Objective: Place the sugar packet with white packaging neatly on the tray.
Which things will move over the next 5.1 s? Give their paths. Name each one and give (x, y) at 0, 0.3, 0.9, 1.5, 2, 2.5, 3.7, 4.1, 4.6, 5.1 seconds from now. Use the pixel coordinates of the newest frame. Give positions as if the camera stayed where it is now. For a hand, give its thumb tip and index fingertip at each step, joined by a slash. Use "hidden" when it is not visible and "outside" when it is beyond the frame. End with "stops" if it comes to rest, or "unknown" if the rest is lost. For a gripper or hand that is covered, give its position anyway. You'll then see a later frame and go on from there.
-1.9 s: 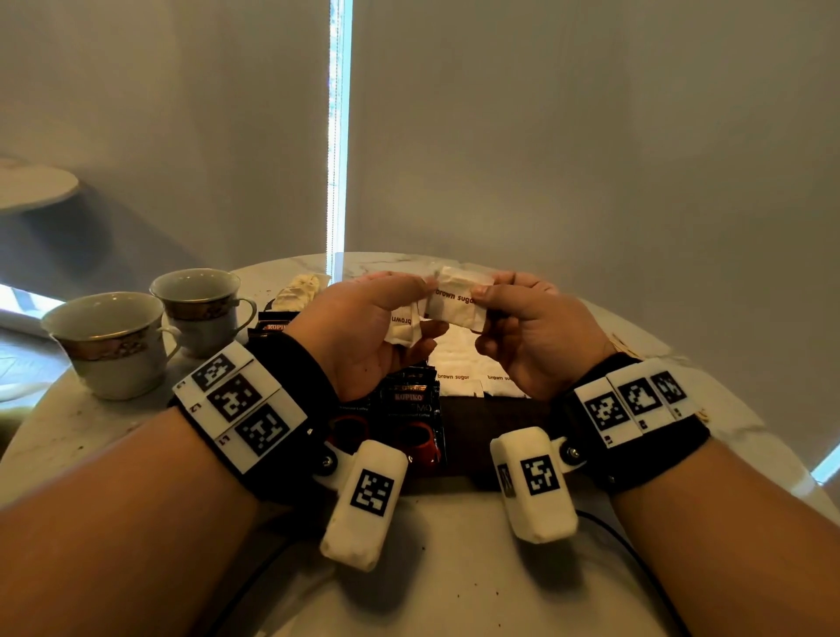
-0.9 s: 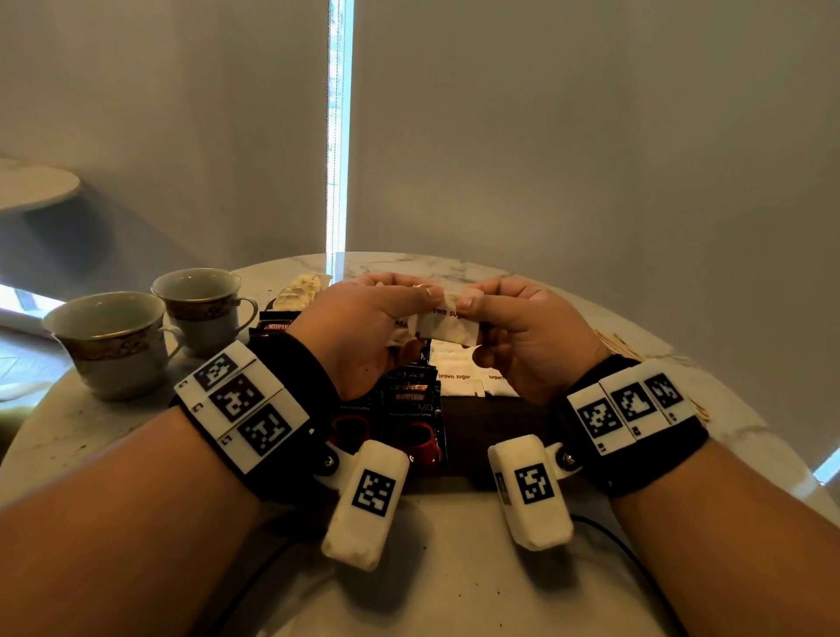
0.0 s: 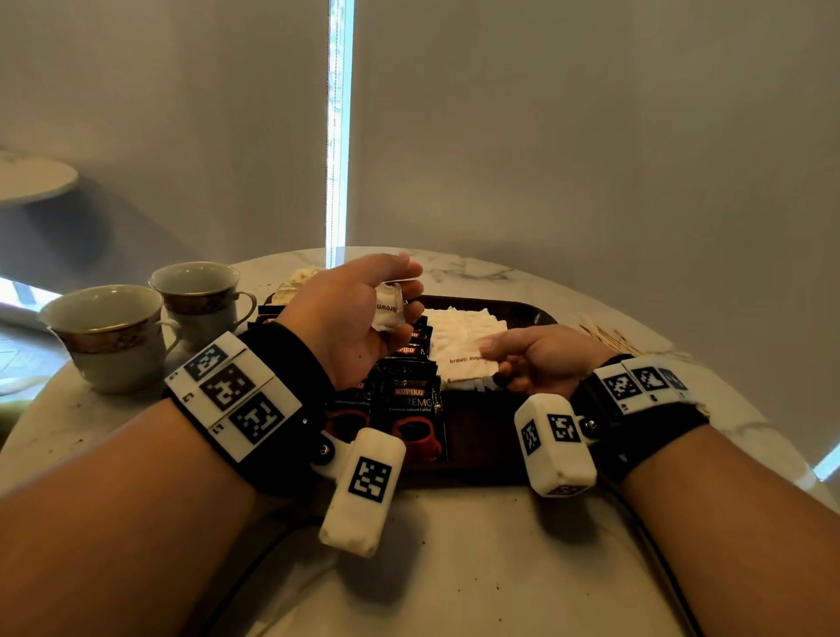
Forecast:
white sugar packet: (467, 360) (462, 377) stops
white sugar packet: (387, 306) (388, 307) (390, 308) (390, 308) (406, 300) (429, 290) (459, 311) (455, 294) (525, 336) (513, 378)
left hand: (411, 260)/(423, 274) (410, 262)/(424, 273) (413, 269)/(424, 275) (397, 283)/(420, 276) (395, 280)/(433, 247) (430, 269)/(421, 255) (441, 297)/(438, 290) (428, 288)/(420, 281) (418, 290)/(418, 278) (416, 284)/(416, 283)
right hand: (480, 354)/(472, 356) (482, 363)/(470, 358) (476, 362)/(470, 368) (478, 355)/(471, 362) (477, 314)/(470, 318) (438, 317)/(443, 316) (465, 280)/(452, 282) (473, 289)/(467, 291) (534, 323)/(526, 330) (511, 368)/(514, 379)

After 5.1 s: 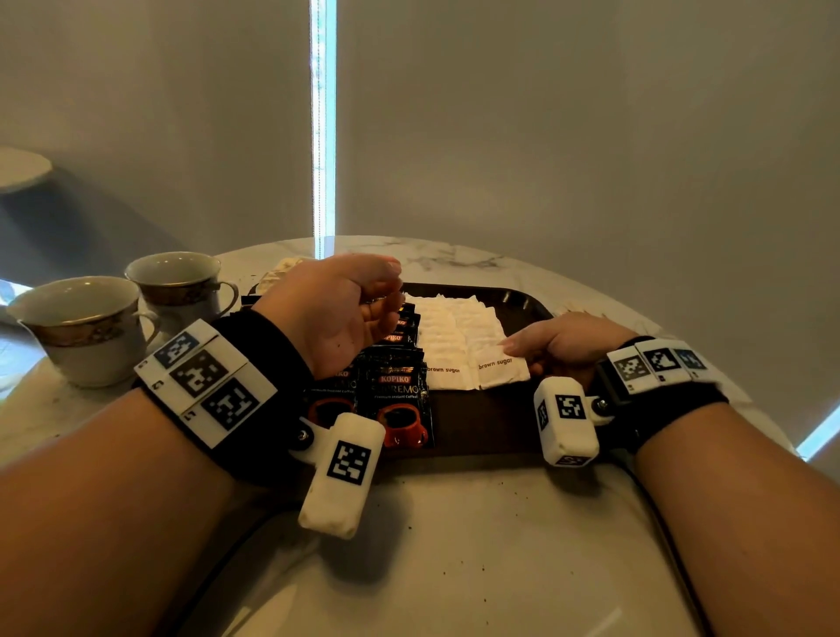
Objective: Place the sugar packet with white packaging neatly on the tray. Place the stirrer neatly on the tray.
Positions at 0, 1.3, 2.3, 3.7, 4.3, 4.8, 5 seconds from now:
bundle of wooden stirrers: hidden (604, 330) (602, 336) (648, 308) (598, 267) (421, 264) (408, 260)
left hand: (399, 270)/(400, 269) (429, 223)/(439, 226) (435, 250)/(437, 251) (430, 244)/(438, 249) (437, 232)/(437, 259) (436, 220)/(450, 249) (408, 224)/(430, 242)
right hand: (498, 354)/(502, 365) (617, 269)/(612, 278) (578, 351)/(620, 335) (634, 324)/(653, 342) (572, 269)/(578, 277) (406, 285)/(398, 279) (396, 292)/(386, 276)

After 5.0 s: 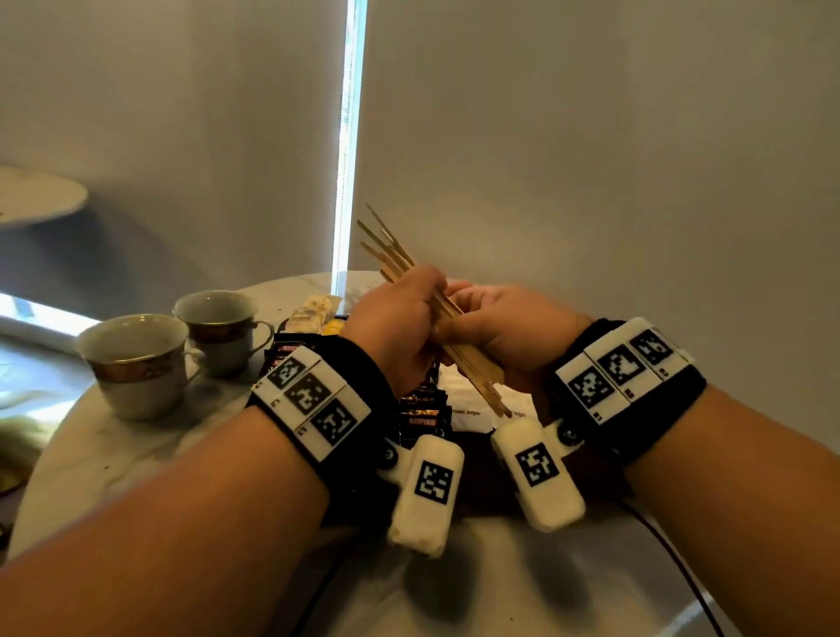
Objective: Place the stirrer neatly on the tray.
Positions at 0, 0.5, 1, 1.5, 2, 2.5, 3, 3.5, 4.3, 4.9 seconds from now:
bundle of wooden stirrers: (440, 311) (390, 289) (425, 299) (426, 297) (439, 297) (484, 334) (449, 337) (468, 359) (422, 260) (463, 277)
left hand: (441, 278)/(461, 295) (395, 244)/(397, 262) (441, 259)/(447, 283) (450, 267)/(449, 279) (476, 285)/(465, 303) (503, 364)/(501, 347) (478, 354)/(480, 343) (498, 375)/(497, 366) (460, 226)/(451, 241) (505, 267)/(488, 278)
right hand: (430, 342)/(420, 326) (487, 300)/(454, 341) (544, 274)/(437, 329) (559, 278)/(453, 325) (548, 263)/(482, 308) (491, 300)/(492, 331) (672, 229)/(581, 241) (628, 227)/(532, 243) (558, 270)/(472, 335) (582, 256)/(446, 298)

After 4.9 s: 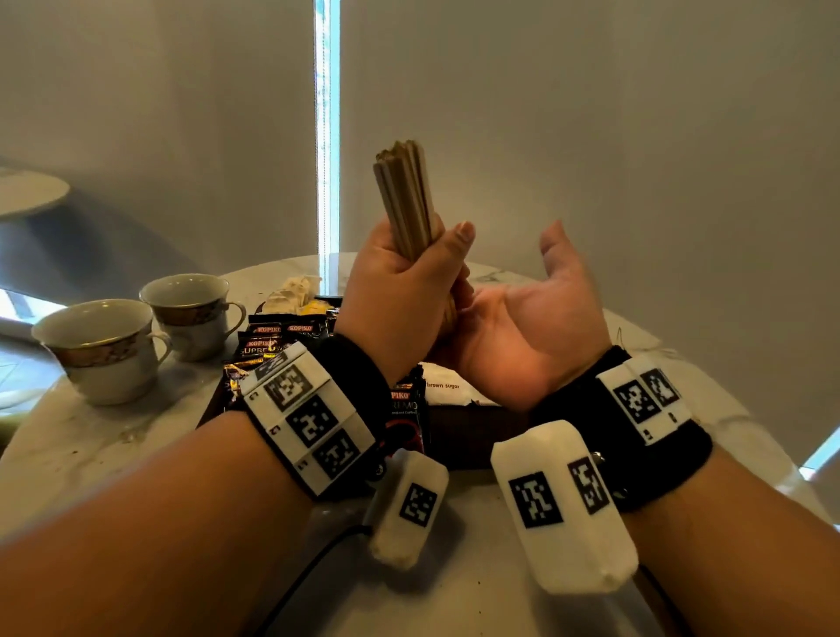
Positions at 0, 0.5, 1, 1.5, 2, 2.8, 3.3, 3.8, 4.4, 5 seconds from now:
bundle of wooden stirrers: (420, 243) (436, 305) (453, 333) (437, 304) (431, 251) (449, 340) (447, 332) (381, 237) (400, 242) (368, 230)
left hand: (463, 230)/(447, 243) (481, 319)/(476, 303) (484, 345)/(487, 344) (484, 306)/(484, 301) (473, 239)/(457, 247) (480, 351)/(485, 345) (473, 340)/(477, 338) (415, 202)/(411, 219) (439, 220)/(425, 231) (401, 201)/(389, 211)
right hand: (545, 215)/(410, 267) (660, 175)/(559, 190) (553, 188)/(459, 204) (594, 187)/(490, 233) (529, 230)/(402, 280) (566, 210)/(475, 197) (567, 205)/(458, 209) (479, 251)/(397, 329) (516, 222)/(390, 284) (497, 236)/(399, 295)

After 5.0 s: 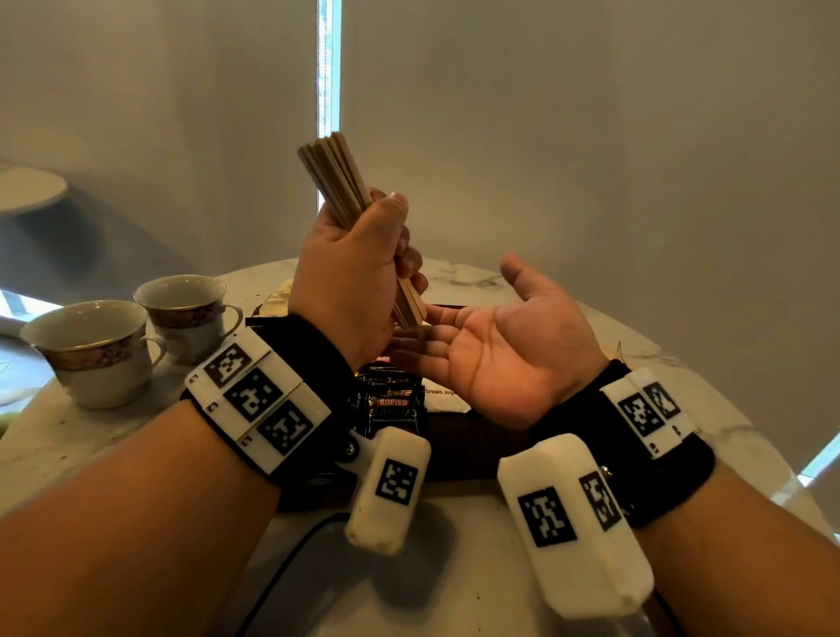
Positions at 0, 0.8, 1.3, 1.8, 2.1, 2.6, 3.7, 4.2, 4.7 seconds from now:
bundle of wooden stirrers: (369, 234) (380, 244) (383, 251) (440, 315) (440, 337) (393, 245) (558, 330) (522, 339) (518, 344)
left hand: (403, 204)/(391, 215) (413, 217)/(404, 228) (416, 230)/(405, 237) (492, 330)/(484, 321) (492, 353)/(486, 348) (429, 211)/(420, 235) (400, 208)/(404, 249) (388, 214)/(405, 256) (391, 218)/(406, 258)
right hand: (500, 242)/(399, 300) (480, 257)/(424, 291) (498, 240)/(425, 288) (503, 209)/(480, 228) (500, 224)/(450, 232) (444, 290)/(409, 309) (534, 331)/(538, 338) (500, 349)/(525, 343) (554, 318)/(562, 328)

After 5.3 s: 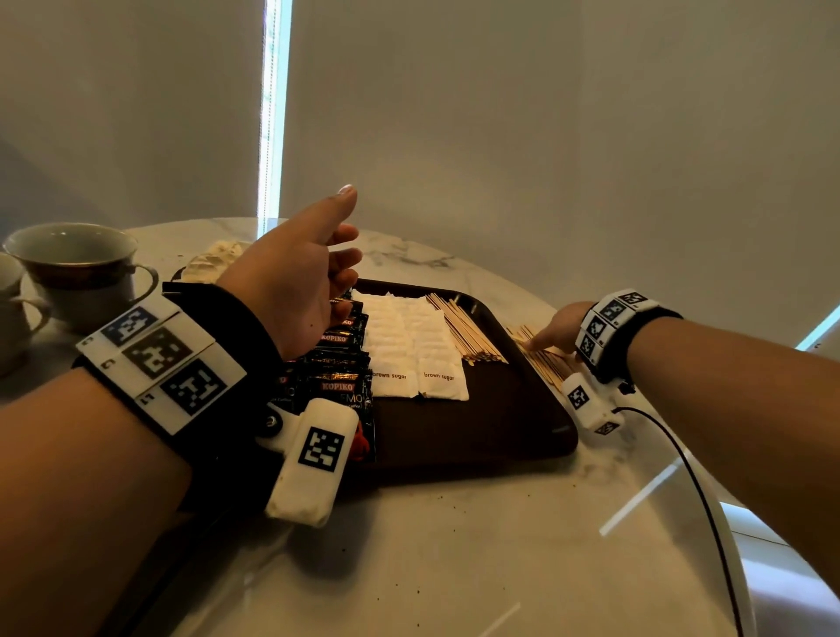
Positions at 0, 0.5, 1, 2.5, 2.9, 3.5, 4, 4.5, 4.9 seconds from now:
bundle of wooden stirrers: (554, 363) (550, 359) (555, 367) (546, 361) (551, 343) (504, 287) (316, 251) (326, 244) (327, 237)
left hand: (350, 191)/(363, 235) (349, 188)/(363, 233) (345, 180)/(362, 228) (343, 182)/(359, 228) (341, 183)/(357, 229) (366, 200)/(369, 237) (398, 219)/(400, 259) (394, 194)/(374, 213) (387, 187)/(383, 220)
right hand: (521, 344)/(556, 340) (559, 353)/(559, 346) (570, 352)/(571, 356) (526, 357)/(563, 353) (537, 346)/(569, 353) (483, 293)/(485, 290) (346, 281)/(332, 272) (358, 304)/(360, 312) (367, 299)/(351, 317)

